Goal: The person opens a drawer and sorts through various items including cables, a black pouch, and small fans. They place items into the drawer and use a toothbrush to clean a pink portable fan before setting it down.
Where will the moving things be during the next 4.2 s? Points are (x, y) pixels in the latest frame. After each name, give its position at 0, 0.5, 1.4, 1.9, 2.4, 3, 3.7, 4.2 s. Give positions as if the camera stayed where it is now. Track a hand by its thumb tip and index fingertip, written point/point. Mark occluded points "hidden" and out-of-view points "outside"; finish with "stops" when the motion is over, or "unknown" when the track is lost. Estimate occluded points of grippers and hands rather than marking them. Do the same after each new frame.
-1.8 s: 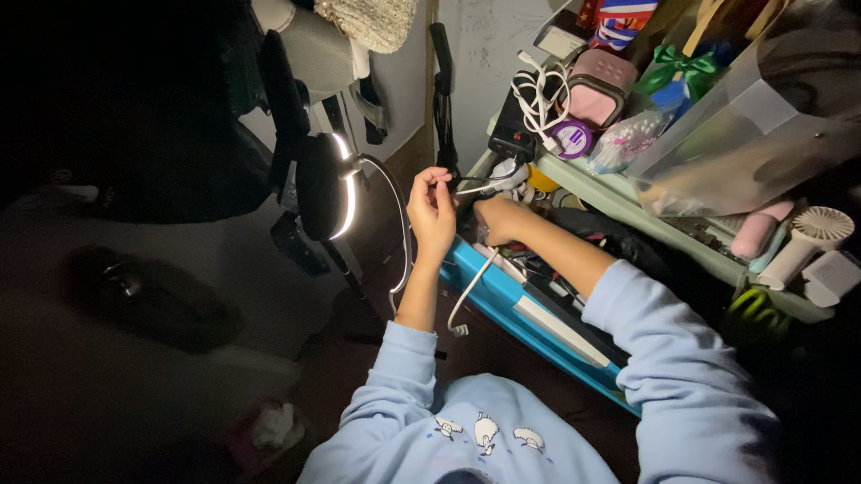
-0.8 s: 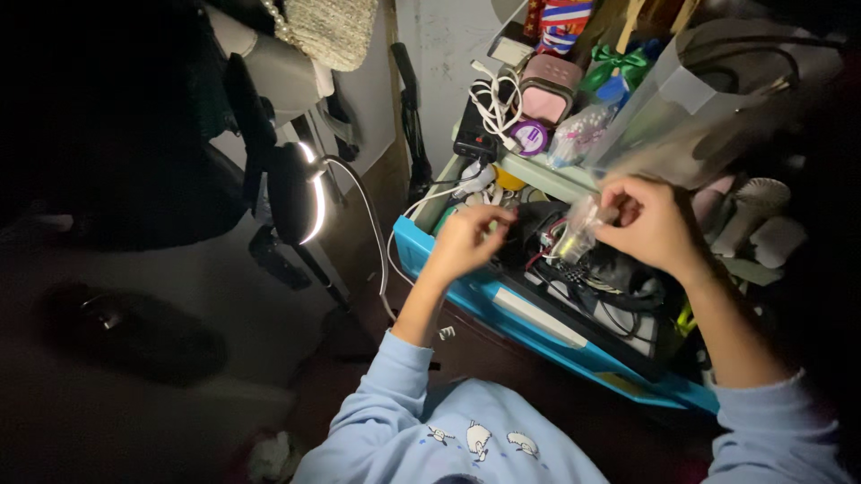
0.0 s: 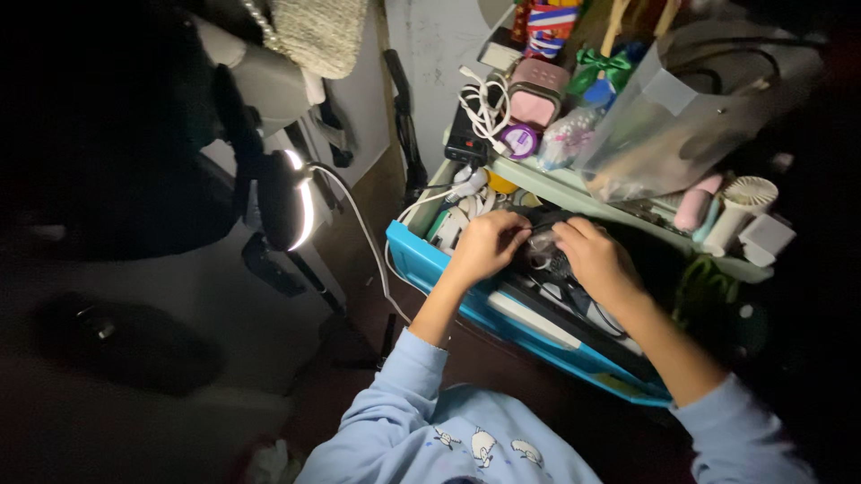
small clear plastic bag: (542, 247) (560, 238) (501, 219) (489, 228) (490, 231) (487, 219) (481, 219) hidden
black zip pouch: (552, 249) (573, 259) (509, 230) (456, 211) (467, 203) (475, 200) (477, 194) (483, 197)
left hand: (527, 233)/(525, 226) (549, 255)/(532, 227) (471, 229)/(457, 233) (470, 247)/(463, 242) (471, 238)/(463, 222) (466, 221)/(453, 206) (476, 237)/(477, 197) (470, 241)/(479, 215)
right hand: (558, 246)/(556, 228) (596, 312)/(594, 231) (557, 239)/(548, 212) (502, 202)/(500, 203) (505, 202)/(497, 199) (496, 232)/(493, 204) (483, 221)/(487, 208) (519, 232)/(519, 224)

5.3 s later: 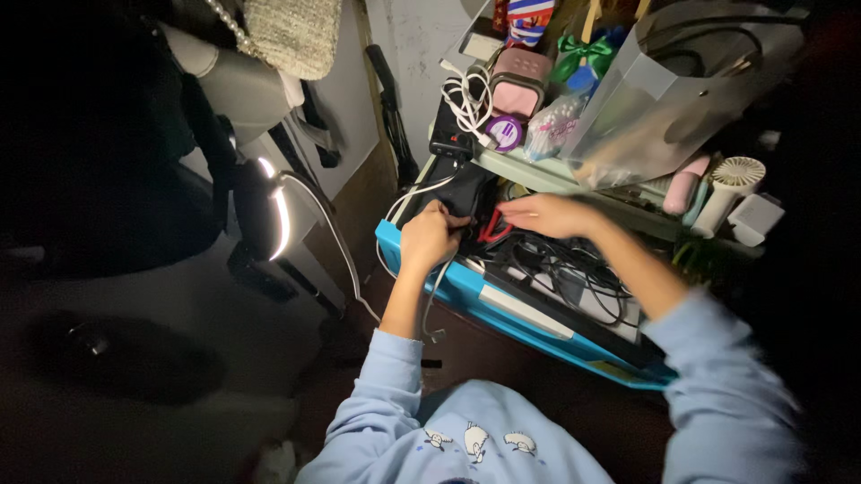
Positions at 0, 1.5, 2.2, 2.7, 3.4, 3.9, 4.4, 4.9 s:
tangled black cables: (568, 274) (590, 264) (571, 240) (574, 250) (561, 250) (555, 246) (561, 253) (581, 253)
left hand: (458, 232)/(469, 219) (466, 224)/(465, 221) (523, 218)/(538, 227) (485, 209)/(488, 223) (473, 216)/(485, 220) (474, 220)/(483, 223) (483, 228)/(492, 229) (500, 246)/(494, 235)
right hand: (508, 221)/(496, 206) (589, 244)/(589, 245) (533, 242)/(528, 225) (577, 242)/(567, 222) (606, 253)/(602, 235) (554, 203)/(551, 183) (585, 255)/(576, 239) (606, 258)/(606, 251)

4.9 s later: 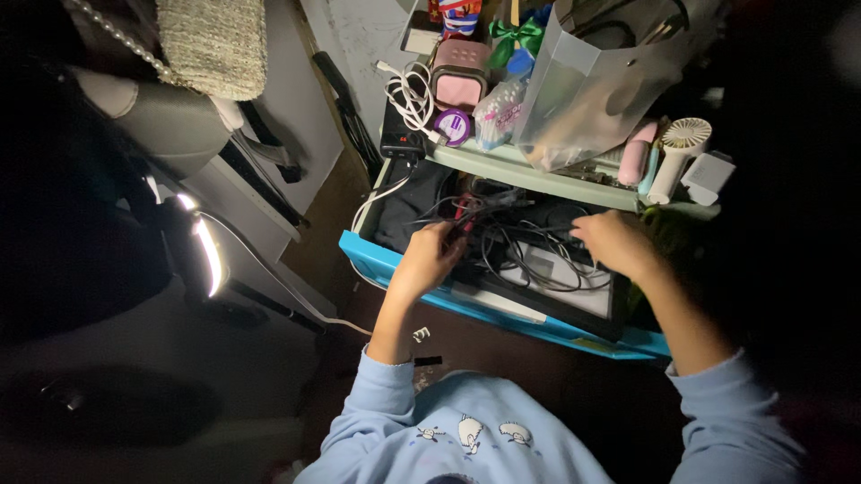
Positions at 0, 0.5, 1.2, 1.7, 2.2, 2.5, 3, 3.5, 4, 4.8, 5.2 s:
tangled black cables: (517, 242) (504, 240) (518, 240) (523, 242) (503, 237) (503, 237) (503, 237) (503, 237) (496, 244) (484, 254) (485, 248)
thin white cable: (555, 237) (555, 237) (585, 226) (581, 230) (591, 224) (610, 221) (599, 223) (593, 261) (576, 243) stops
flat black box with gray panel: (546, 278) (546, 278) (546, 278) (546, 278) (546, 278) (546, 278) (546, 278) (546, 278) (546, 278) (527, 278) (523, 275)
left hand: (465, 240)/(458, 230) (464, 232)/(464, 243) (462, 239)/(457, 234) (462, 242)/(445, 237) (553, 246)/(549, 207) (595, 249)/(599, 237) (566, 223)/(571, 207) (446, 212)/(447, 191) (469, 242)/(463, 214) (469, 248)/(476, 216) (480, 259)/(469, 250)
right hand: (575, 236)/(575, 229) (533, 233)/(523, 218) (603, 219)/(593, 198) (589, 240)/(580, 223) (615, 214)/(612, 212) (626, 213)/(620, 211) (592, 238)/(592, 234) (606, 261)/(612, 258) (565, 269)/(574, 226) (524, 267)/(517, 235) (511, 309)/(510, 245)

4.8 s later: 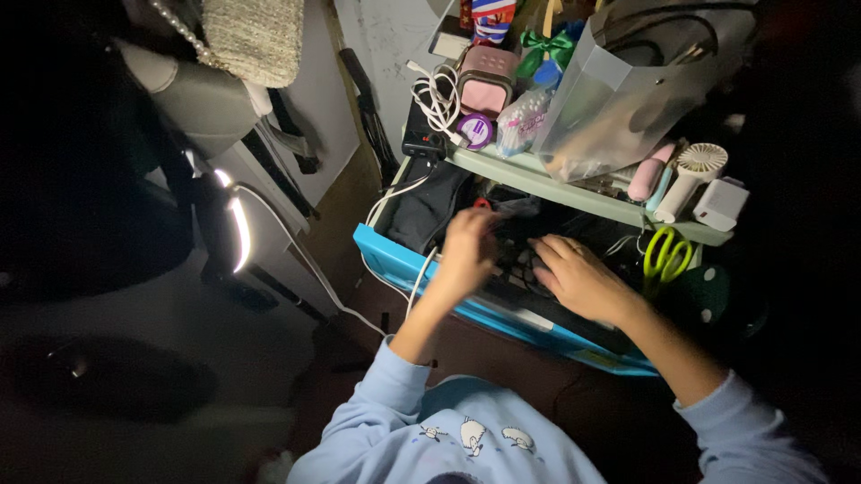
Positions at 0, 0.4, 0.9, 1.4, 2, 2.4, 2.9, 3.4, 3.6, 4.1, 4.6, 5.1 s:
tangled black cables: (514, 253) (513, 247) (501, 243) hidden hidden hidden hidden hidden hidden hidden (549, 251) (549, 251)
flat black box with gray panel: (545, 282) (541, 280) (536, 272) (540, 248) (561, 231) (568, 231) (575, 233) (575, 238) (576, 239) (568, 273) (562, 281) (559, 281)
black drawstring bag: hidden hidden hidden (507, 243) (525, 244) (530, 243) (524, 234) (478, 173) (472, 167) (467, 180) (466, 212) (478, 209)
left hand: (485, 249)/(495, 217) (494, 261)/(483, 251) (502, 269)/(505, 258) (468, 219)/(474, 214) (482, 242)/(491, 223) (495, 236)/(510, 237) (485, 212)/(497, 208) (436, 170)/(435, 144) (423, 149)/(419, 142) (443, 159)/(432, 153) (427, 198)/(448, 185) (472, 223)/(444, 206)
right hand: (539, 273)/(533, 240) (523, 313)/(526, 250) (554, 286)/(518, 236) (554, 272)/(526, 236) (575, 245)/(576, 212) (585, 247)/(592, 216) (596, 251)/(615, 242) (595, 257)/(616, 247) (593, 256)/(607, 235) (534, 279)/(509, 252) (513, 282)/(505, 272) (516, 280)/(503, 256)

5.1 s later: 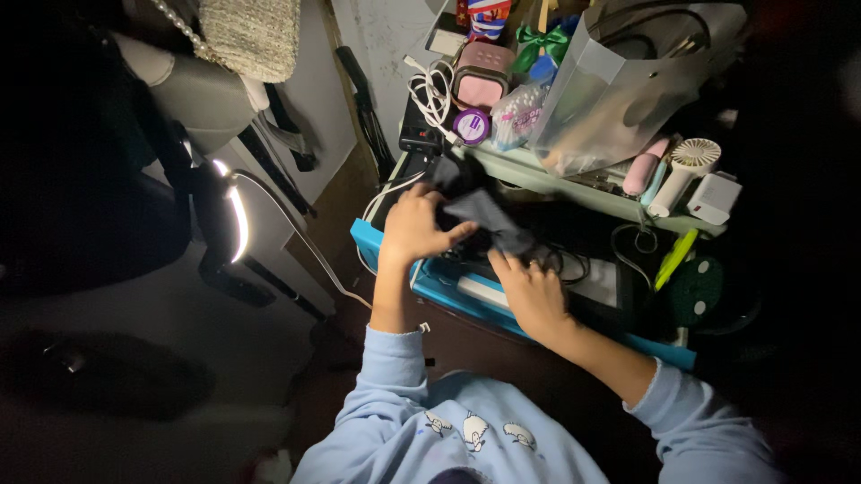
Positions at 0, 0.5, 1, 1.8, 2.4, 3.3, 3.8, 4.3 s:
flat black box with gray panel: (554, 278) (553, 252) (545, 249) (541, 250) (552, 265) (552, 265) hidden hidden
black drawstring bag: (474, 208) (461, 186) (455, 193) (453, 189) (455, 197) (518, 221) (533, 242) (520, 235)
left hand: (467, 223)/(439, 205) (435, 207)/(456, 187) (437, 216)/(445, 187) (442, 214)/(415, 182) (494, 251)/(500, 222) (461, 245)/(472, 204) (468, 212)/(465, 186) (496, 235)/(469, 194)
right hand: (512, 278)/(498, 255) (506, 257)/(486, 228) (491, 278)/(478, 234) (509, 258)/(495, 236) (518, 208)/(511, 206) (575, 282)/(576, 233) (582, 219)/(572, 210) (517, 251)/(519, 216)

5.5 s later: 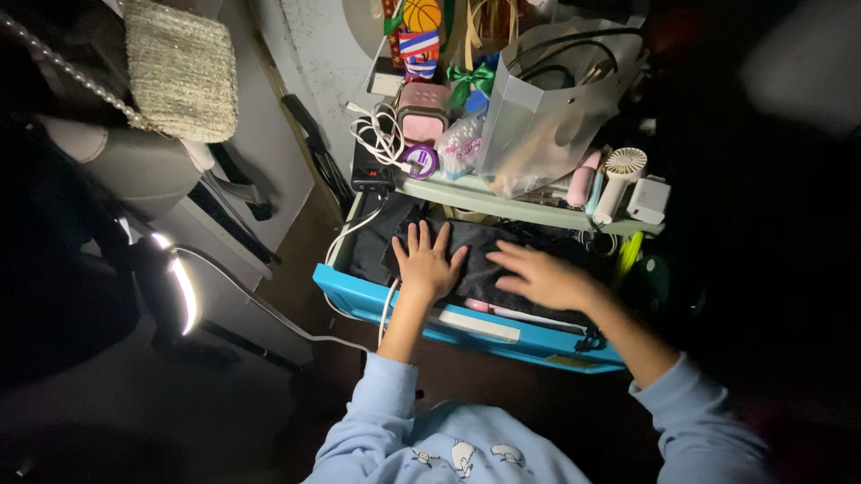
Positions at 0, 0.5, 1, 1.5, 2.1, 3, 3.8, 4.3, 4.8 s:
pink portable fan: (583, 180) (583, 180) (583, 180) (583, 180) (583, 179) (590, 176) (571, 187) (500, 205) (448, 213)
light blue toothbrush: (595, 192) (595, 192) (595, 189) (595, 188) (599, 181) (605, 177) (598, 187) (583, 196) (575, 192)
left hand: (465, 250)/(444, 223) (460, 247)/(437, 226) (459, 249)/(437, 227) (460, 246)/(439, 224) (571, 203)/(564, 192) (597, 172)/(579, 189) (565, 205)/(551, 194) (491, 226)/(477, 216) (441, 232)/(433, 228)
right hand: (501, 283)/(494, 254) (599, 204)/(619, 196) (591, 203)/(614, 195) (597, 199)/(615, 209) (588, 198)/(610, 199) (598, 196)/(606, 165) (558, 214)/(605, 173) (567, 206)/(591, 183) (539, 220)/(551, 198)

